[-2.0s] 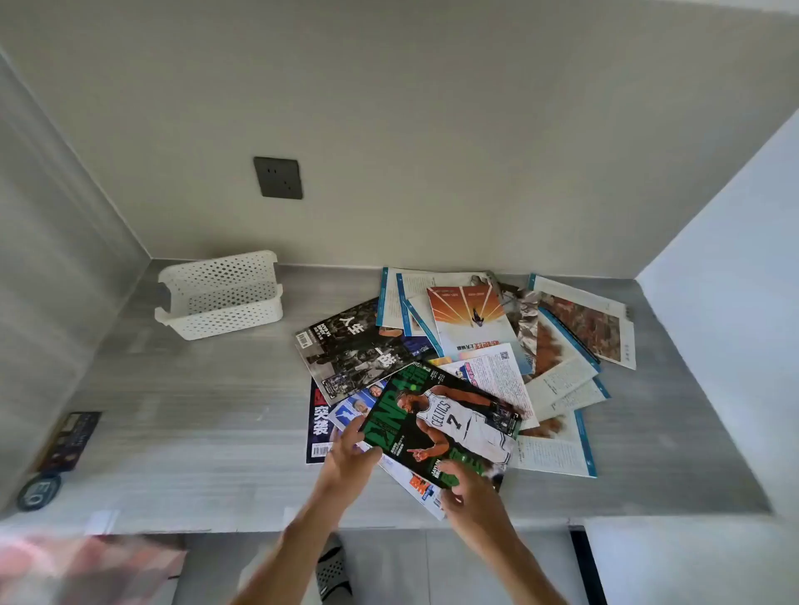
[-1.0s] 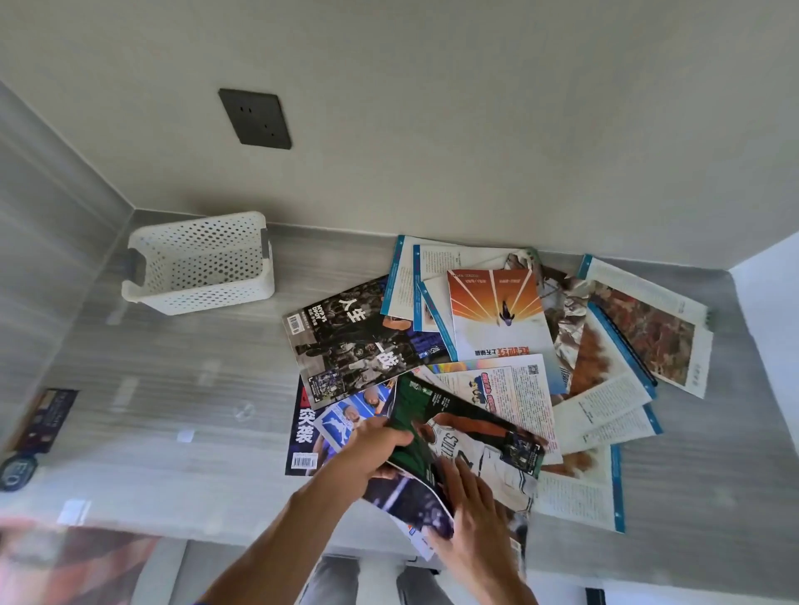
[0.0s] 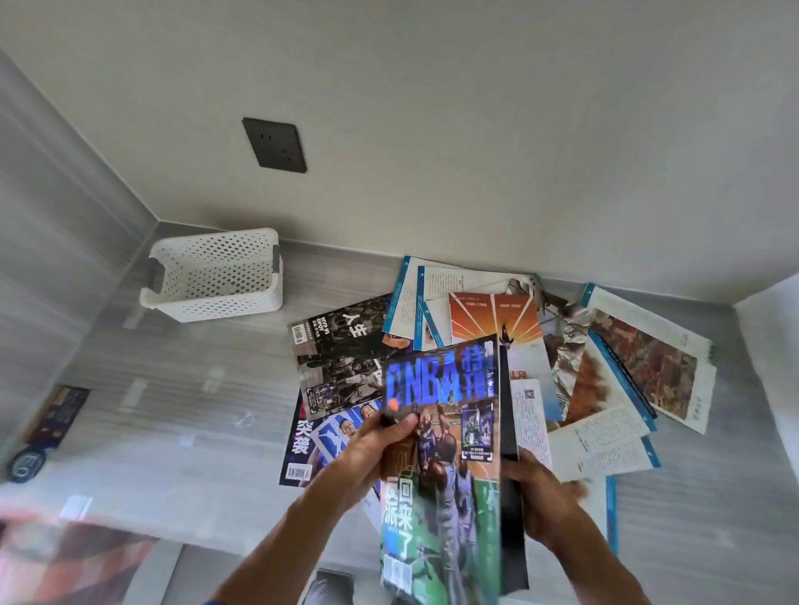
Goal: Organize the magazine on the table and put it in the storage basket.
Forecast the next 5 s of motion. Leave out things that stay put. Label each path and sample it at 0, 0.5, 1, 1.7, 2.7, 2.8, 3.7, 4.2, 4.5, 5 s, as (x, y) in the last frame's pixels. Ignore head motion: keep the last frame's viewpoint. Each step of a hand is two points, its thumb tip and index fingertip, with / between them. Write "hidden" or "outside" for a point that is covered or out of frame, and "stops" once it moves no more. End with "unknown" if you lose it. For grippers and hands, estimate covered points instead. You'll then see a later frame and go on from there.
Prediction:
NBA magazine with green court cover and Celtics back: (443, 468) (404, 408) (269, 359) (180, 219) (223, 206) stops
white NBA magazine with black back cover: (346, 352) (346, 352) (346, 352) (346, 352) (346, 352) (346, 352) (354, 359) (341, 376) (346, 395) (348, 393)
left hand: (414, 430)/(411, 416) (341, 407)/(345, 390) (193, 368)/(185, 354) (110, 211)/(118, 206) (179, 260)/(173, 237) (183, 283)/(181, 259) (318, 418)/(311, 400) (272, 436)/(273, 413) (292, 446)/(306, 430) (357, 441)/(367, 402)
right hand: (481, 458)/(465, 449) (454, 425)/(449, 421) (334, 367)/(341, 385) (227, 207)/(218, 213) (263, 251)/(278, 233) (267, 277)/(269, 260) (375, 456)/(382, 444) (360, 415)/(357, 416) (331, 425)/(333, 417) (423, 479)/(421, 473)

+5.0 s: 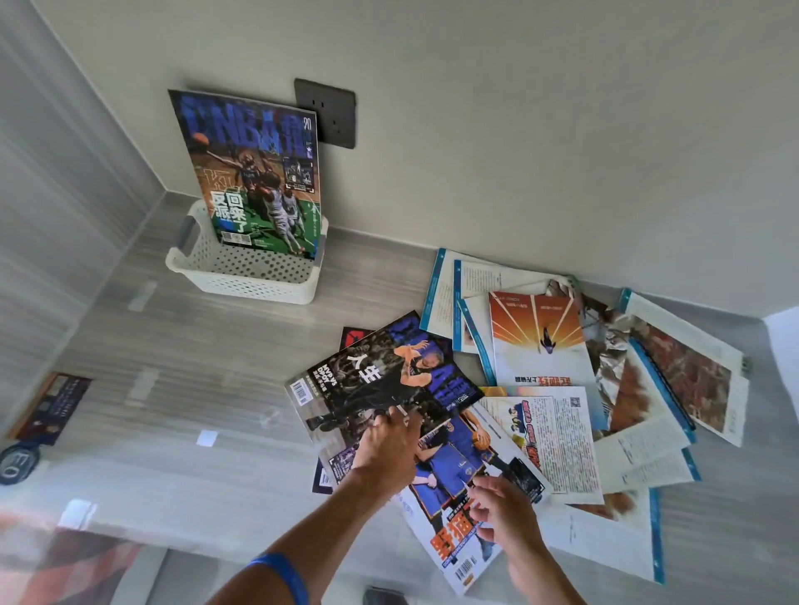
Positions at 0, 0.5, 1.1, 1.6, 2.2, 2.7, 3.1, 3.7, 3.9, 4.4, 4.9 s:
white NBA magazine with black back cover: (381, 393) (347, 378) (254, 337) (215, 272) (247, 184) (254, 189) stops
NBA magazine with Wolves cover and Knicks back: (464, 493) (464, 493) (464, 493) (464, 493) (464, 493) (464, 493) (464, 493) (466, 480) (466, 496) (413, 406) (279, 372)
left hand: (399, 447)/(409, 405) (266, 390)/(290, 379) (175, 349)/(181, 331) (124, 280)/(117, 259) (165, 167)/(171, 172) (184, 188)/(188, 184) (282, 342)/(294, 322) (410, 495)/(396, 485) (402, 490)/(391, 476) (429, 409)/(420, 388) (227, 374)/(233, 356)
right hand: (474, 491)/(471, 485) (380, 416)/(395, 385) (303, 344)/(329, 371) (265, 262)/(258, 251) (293, 180)/(280, 165) (289, 187)/(306, 161) (345, 348)/(351, 320) (492, 485)/(517, 445) (494, 506)/(504, 480) (406, 450)/(401, 435) (354, 384)/(350, 362)

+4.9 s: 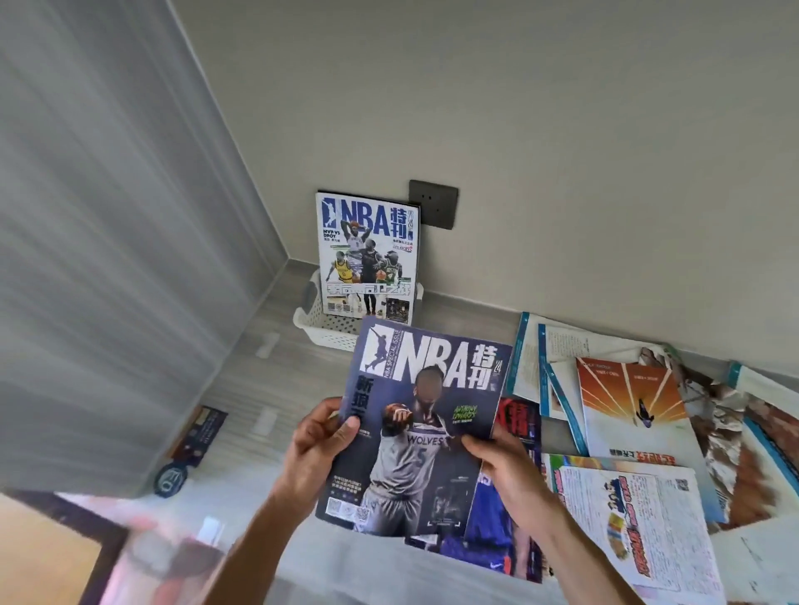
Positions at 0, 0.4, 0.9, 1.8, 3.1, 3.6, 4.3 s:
NBA magazine with Wolves cover and Knicks back: (415, 428) (327, 378) (336, 394) (335, 236) (359, 266) stops
NBA magazine with big 3 cover and Clippers back: (497, 511) (497, 511) (497, 511) (497, 511) (497, 511) (475, 487) (428, 455)
left hand: (353, 422)/(358, 406) (279, 397)/(282, 380) (295, 391)/(298, 373) (288, 241)/(291, 233) (381, 420)/(394, 403) (432, 536)/(437, 515) (416, 437)/(429, 423)
right hand: (455, 441)/(450, 420) (386, 402)/(378, 396) (397, 393)/(391, 384) (401, 258)/(409, 253) (490, 486)/(490, 451) (505, 520)/(515, 511) (476, 466)/(495, 427)

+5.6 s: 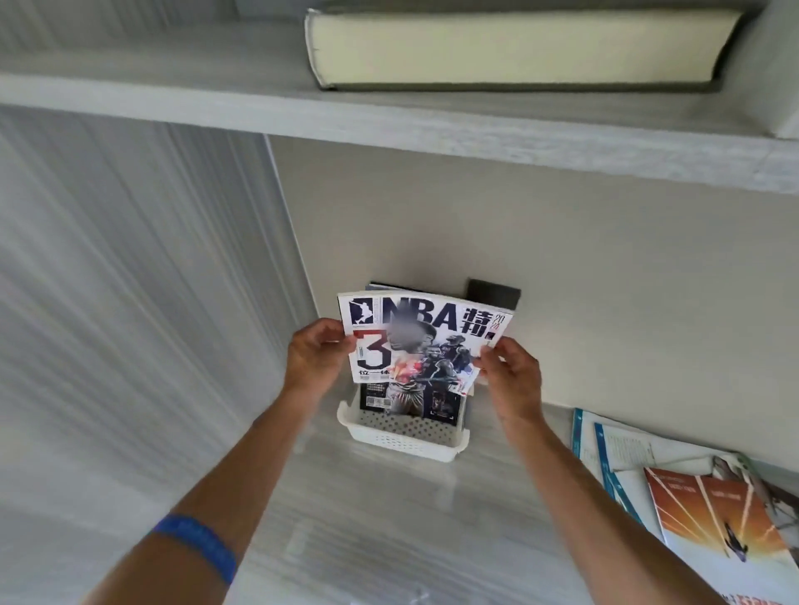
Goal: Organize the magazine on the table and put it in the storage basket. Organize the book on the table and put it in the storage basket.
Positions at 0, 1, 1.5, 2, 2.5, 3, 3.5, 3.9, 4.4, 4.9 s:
NBA magazine with big 3 cover and Clippers back: (418, 344) (413, 360) (400, 357) stops
white magazine with red calligraphy title: outside outside outside outside outside outside (720, 562) outside outside (579, 547)
left hand: (354, 344)/(352, 338) (375, 363)/(380, 345) (515, 536)/(513, 490) outside outside outside (631, 509)/(654, 517) outside outside (554, 599)/(561, 587)
right hand: (477, 350)/(473, 345) (458, 378)/(452, 346) (578, 604)/(575, 559) outside outside outside outside outside outside outside/(653, 585)

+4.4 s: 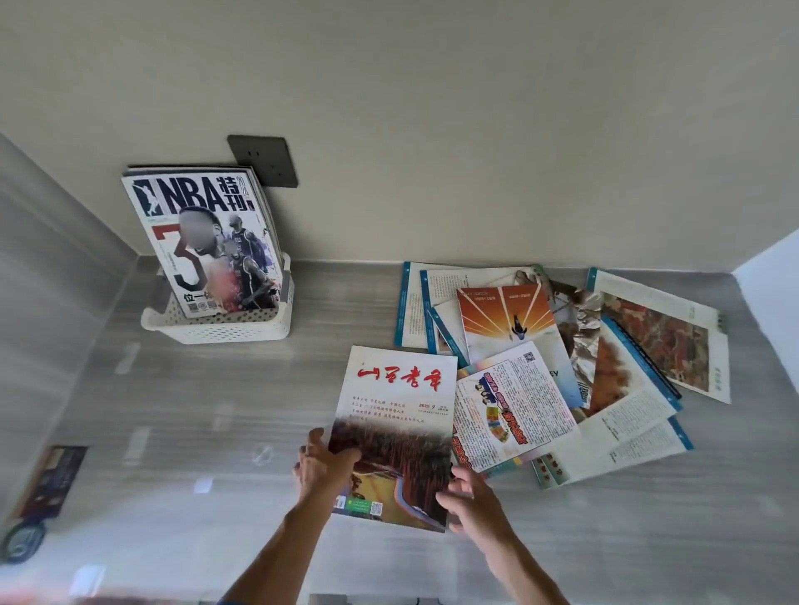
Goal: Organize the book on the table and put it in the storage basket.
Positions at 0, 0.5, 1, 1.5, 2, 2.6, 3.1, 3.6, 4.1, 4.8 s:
white magazine with red calligraphy title: (392, 437) (380, 369) (304, 360) (185, 225) (215, 240) (215, 250) stops
white magazine with red calligraphy title: (624, 387) (624, 387) (624, 387) (624, 387) (624, 387) (624, 387) (624, 387) (624, 387) (625, 396) (616, 302)
left hand: (352, 453)/(331, 434) (319, 408)/(328, 397) (207, 361)/(215, 350) (71, 221)/(48, 201) (113, 229)/(111, 213) (97, 237)/(126, 234) (374, 378)/(390, 377) (478, 485)/(474, 451) (470, 511)/(480, 451) (468, 452)/(470, 440)
right hand: (442, 499)/(449, 476) (411, 405)/(423, 376) (347, 357)/(346, 364) (218, 229)/(213, 204) (202, 236)/(228, 209) (217, 223)/(241, 224) (459, 441)/(476, 426) (556, 452)/(574, 444) (598, 440)/(611, 439) (652, 349)/(642, 345)

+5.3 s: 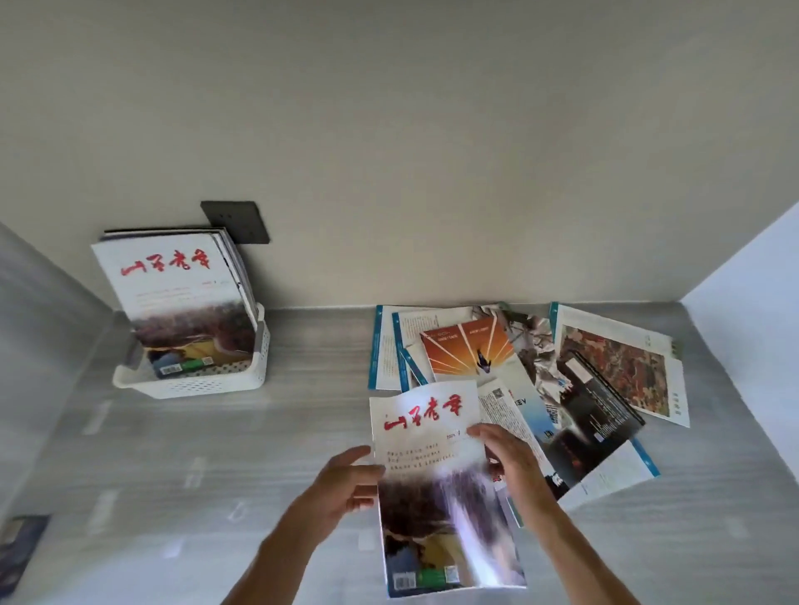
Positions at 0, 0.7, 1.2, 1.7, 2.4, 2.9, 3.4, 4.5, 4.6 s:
white magazine with red calligraphy title: (443, 486) (258, 352) (199, 313) (217, 314) (196, 319) stops
white magazine with blue edge and autumn painting: (612, 472) (612, 472) (612, 472) (612, 472) (612, 472) (612, 472) (626, 465) (430, 375) (382, 396)
left hand: (386, 474)/(383, 455) (131, 363)/(121, 365) (78, 303)/(77, 299) (115, 311)/(114, 297) (365, 427)/(369, 400) (484, 512)/(489, 469) (469, 517)/(486, 474) (360, 369)/(361, 392) (339, 394)/(336, 409)
right hand: (480, 441)/(466, 435) (272, 348)/(259, 325) (178, 326)/(191, 293) (192, 331)/(198, 294) (435, 458)/(446, 438) (572, 505)/(568, 515) (576, 482)/(576, 498) (484, 404)/(477, 372) (443, 412)/(433, 386)

